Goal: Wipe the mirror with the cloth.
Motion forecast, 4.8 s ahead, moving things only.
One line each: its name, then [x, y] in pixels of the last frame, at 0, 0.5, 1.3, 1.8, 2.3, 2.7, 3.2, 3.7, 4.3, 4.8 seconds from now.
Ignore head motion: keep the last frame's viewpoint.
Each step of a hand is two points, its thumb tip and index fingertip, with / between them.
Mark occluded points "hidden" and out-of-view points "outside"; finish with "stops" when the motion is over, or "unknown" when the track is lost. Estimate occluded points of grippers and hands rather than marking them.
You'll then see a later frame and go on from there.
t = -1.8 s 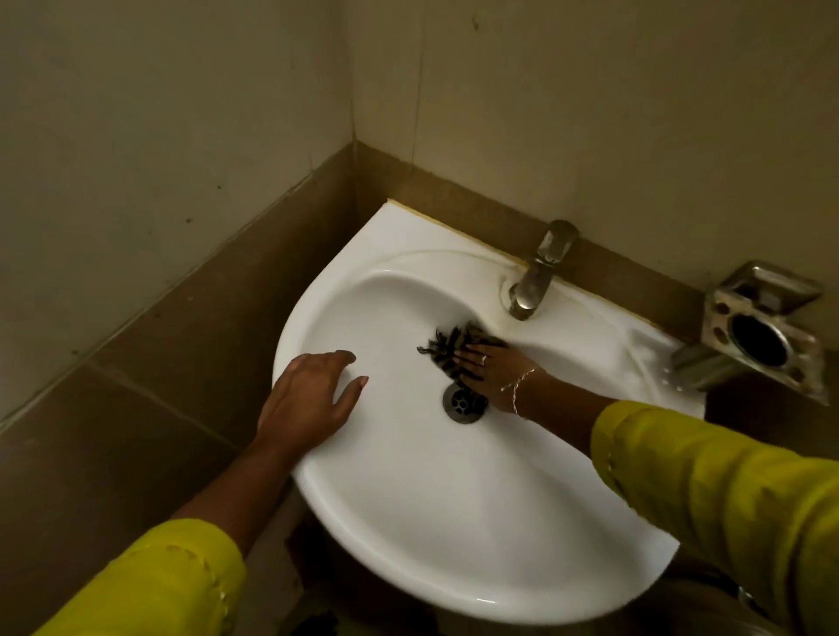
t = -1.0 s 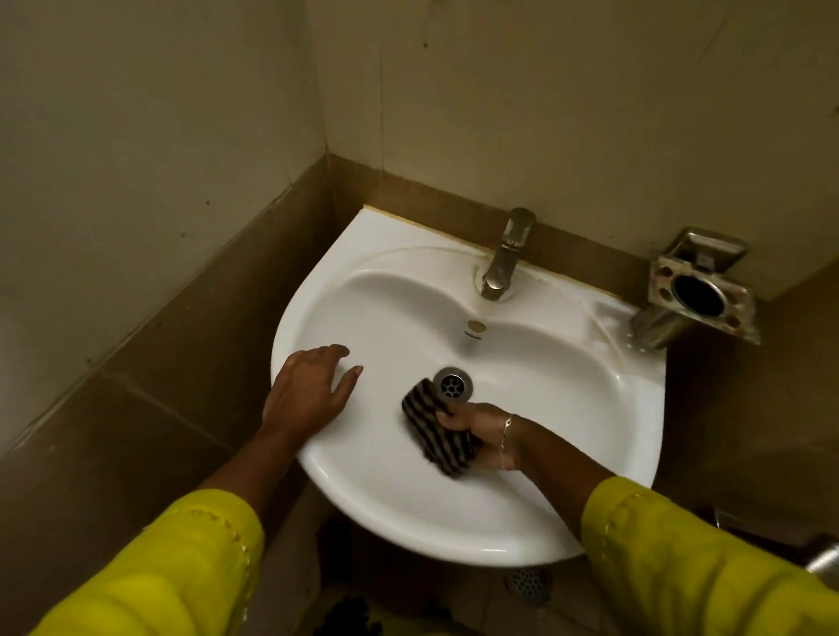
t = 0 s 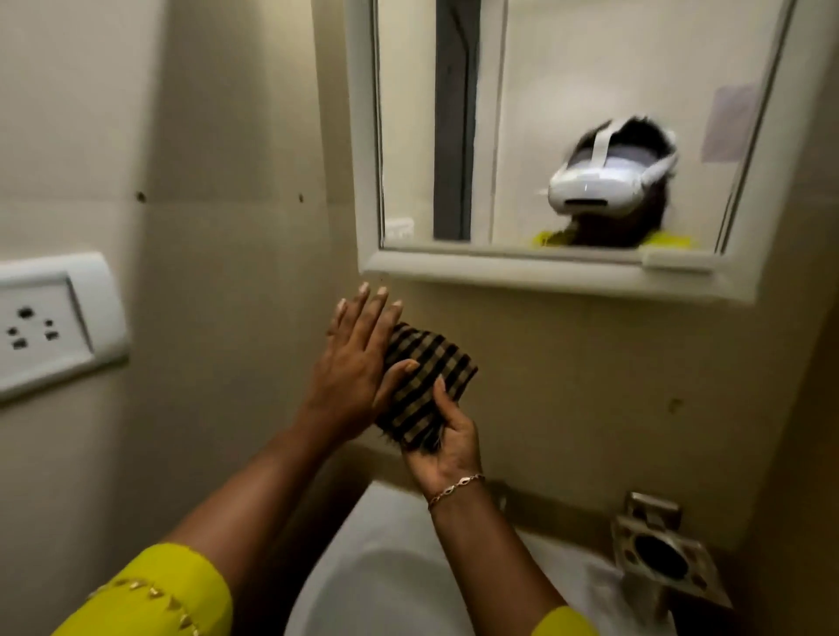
black and tan checkered cloth: [422, 384] [532, 75] outside outside outside outside outside outside outside outside
left hand: [416, 345]/[394, 303] [437, 42]/outside [428, 4]/outside unknown
right hand: [427, 377]/[407, 364] [573, 41]/[545, 37] outside outside outside outside outside outside outside outside

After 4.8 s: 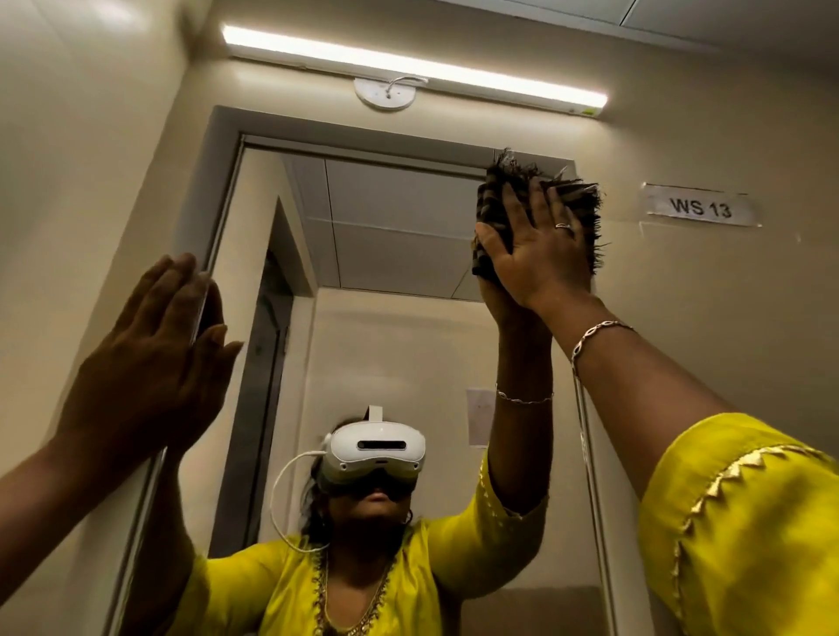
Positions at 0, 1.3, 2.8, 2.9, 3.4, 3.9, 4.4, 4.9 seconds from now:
black and tan checkered cloth: [537, 226] [276, 248] [509, 306] [486, 303] [297, 311] [280, 318] [433, 336] [537, 345]
left hand: [212, 331]/[192, 288] [225, 319]/[177, 247] [242, 373]/[191, 288] [243, 374]/[193, 290] [192, 362]/[168, 284] [201, 362]/[169, 286] [239, 366]/[182, 292] [209, 419]/[184, 364]
right hand: [486, 222]/[507, 178] [205, 246]/[224, 189] [454, 299]/[488, 249] [428, 298]/[463, 247] [218, 298]/[257, 237] [202, 320]/[225, 251] [376, 340]/[395, 284] [485, 352]/[504, 286]

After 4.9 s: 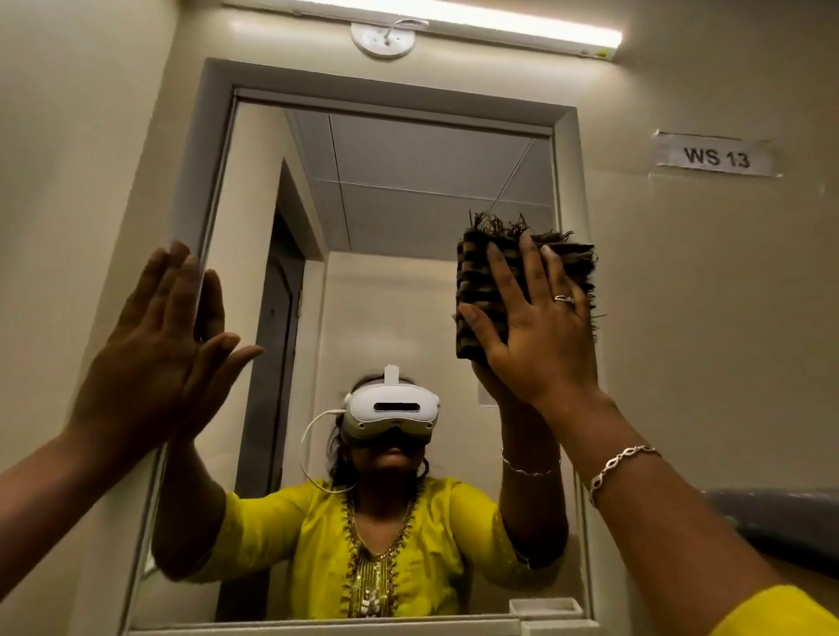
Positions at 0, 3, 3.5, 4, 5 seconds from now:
black and tan checkered cloth: [526, 296] [496, 348] [299, 360] [272, 376] [543, 412]
left hand: [224, 372]/[199, 322] [244, 379]/[192, 297] [198, 366]/[182, 298] [190, 372]/[168, 305] [227, 443]/[165, 364]
right hand: [474, 302]/[496, 239] [434, 348]/[477, 297] [223, 372]/[272, 308] [205, 399]/[243, 326] [481, 416]/[517, 355]

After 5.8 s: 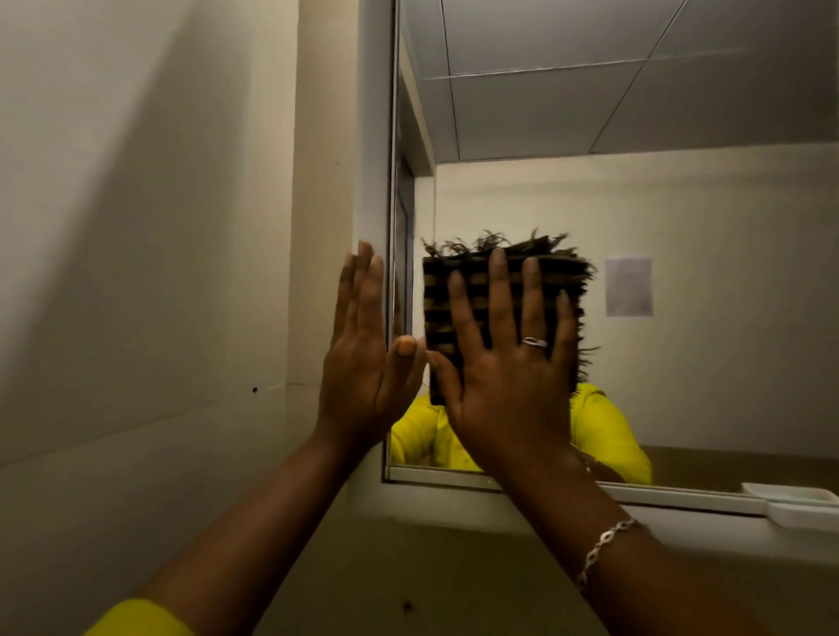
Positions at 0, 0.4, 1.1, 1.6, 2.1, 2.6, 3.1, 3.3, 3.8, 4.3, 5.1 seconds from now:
black and tan checkered cloth: [503, 325] [447, 336] [677, 373] [796, 383] [638, 401] [472, 400] [447, 428] [453, 438] [533, 472] [741, 479] outside
left hand: [421, 313]/[376, 254] [406, 316]/[368, 258] [416, 352]/[355, 286] unknown
right hand: [435, 341]/[465, 271] [395, 372]/[397, 299] [620, 410]/[615, 329] [710, 394]/[739, 316] [554, 418]/[598, 341] [409, 424]/[431, 347] [393, 502]/[383, 412] [414, 518]/[389, 439] [529, 521]/[495, 499] [747, 538]/[688, 498] outside

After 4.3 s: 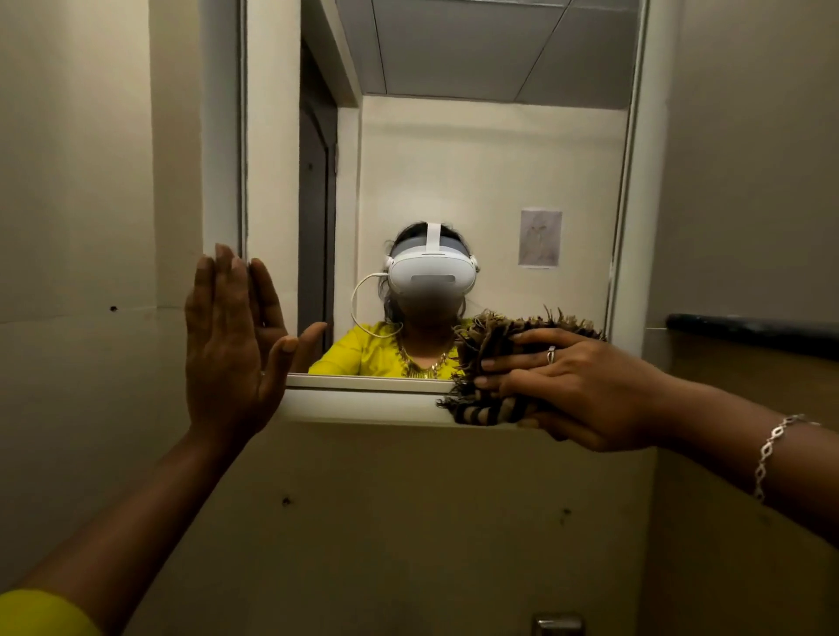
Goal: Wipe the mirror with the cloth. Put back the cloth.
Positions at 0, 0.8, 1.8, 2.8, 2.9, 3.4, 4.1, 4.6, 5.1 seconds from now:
black and tan checkered cloth: [522, 370] [609, 378] [687, 373] [711, 452] [743, 436] outside outside outside outside
left hand: [294, 317]/[233, 260] [407, 400]/[386, 309] [536, 404]/[505, 301] [707, 389]/[691, 367] [718, 383]/[706, 364] outside [807, 281]/[823, 277] outside outside
right hand: [515, 409]/[489, 387] [614, 394]/[595, 378] [673, 324]/[657, 332] [770, 399]/[744, 398] [797, 374]/[782, 380] outside outside outside outside

